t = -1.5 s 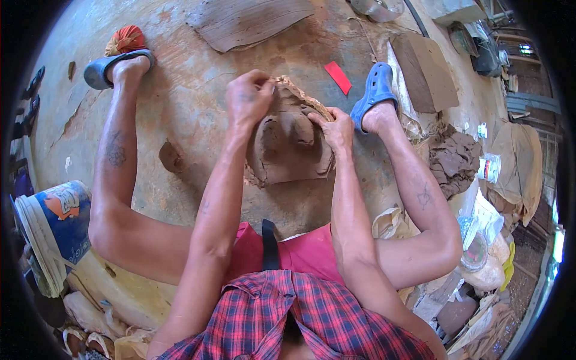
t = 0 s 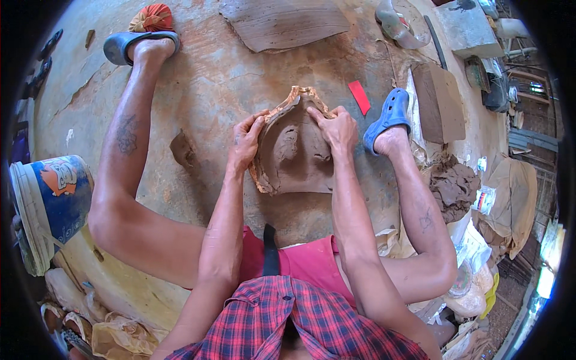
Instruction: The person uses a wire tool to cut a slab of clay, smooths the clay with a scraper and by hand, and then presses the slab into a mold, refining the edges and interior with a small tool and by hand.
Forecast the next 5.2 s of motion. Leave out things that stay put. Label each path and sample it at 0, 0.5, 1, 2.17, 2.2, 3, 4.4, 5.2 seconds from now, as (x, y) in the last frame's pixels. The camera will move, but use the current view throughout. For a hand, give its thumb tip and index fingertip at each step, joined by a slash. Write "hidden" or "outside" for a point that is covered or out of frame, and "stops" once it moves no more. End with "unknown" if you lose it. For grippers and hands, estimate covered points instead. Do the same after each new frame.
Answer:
left hand: (261, 117)/(268, 112) (259, 118)/(265, 113) (257, 118)/(263, 112) (252, 119)/(257, 112) (252, 120)/(257, 113) (250, 131)/(254, 123) (263, 112)/(266, 109) (271, 102)/(274, 106)
right hand: (307, 111)/(332, 117) (318, 119)/(335, 122) (324, 125)/(340, 131) (334, 142)/(348, 155) (334, 144)/(348, 156) (339, 150)/(349, 163) (354, 158)/(374, 133) (360, 182)/(335, 154)

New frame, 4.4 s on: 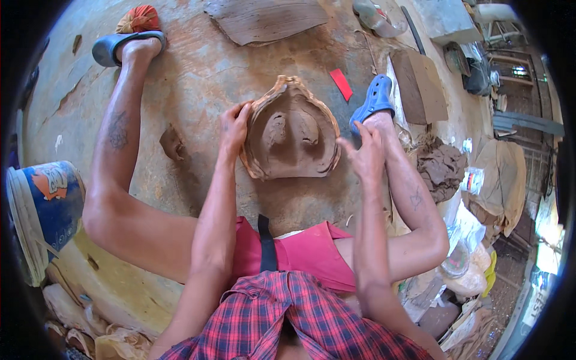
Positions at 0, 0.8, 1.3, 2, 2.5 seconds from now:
small lump of clay: (172, 143) (172, 143) (172, 143) (205, 133) (238, 124)
left hand: (249, 104)/(251, 100) (257, 93)/(259, 97) (248, 109)/(251, 114) (183, 128)/(168, 119) (212, 130)/(228, 103)
right hand: (341, 142)/(359, 116) (349, 165)/(322, 140) (307, 202)/(301, 176) (323, 121)/(323, 126) (245, 136)/(265, 108)

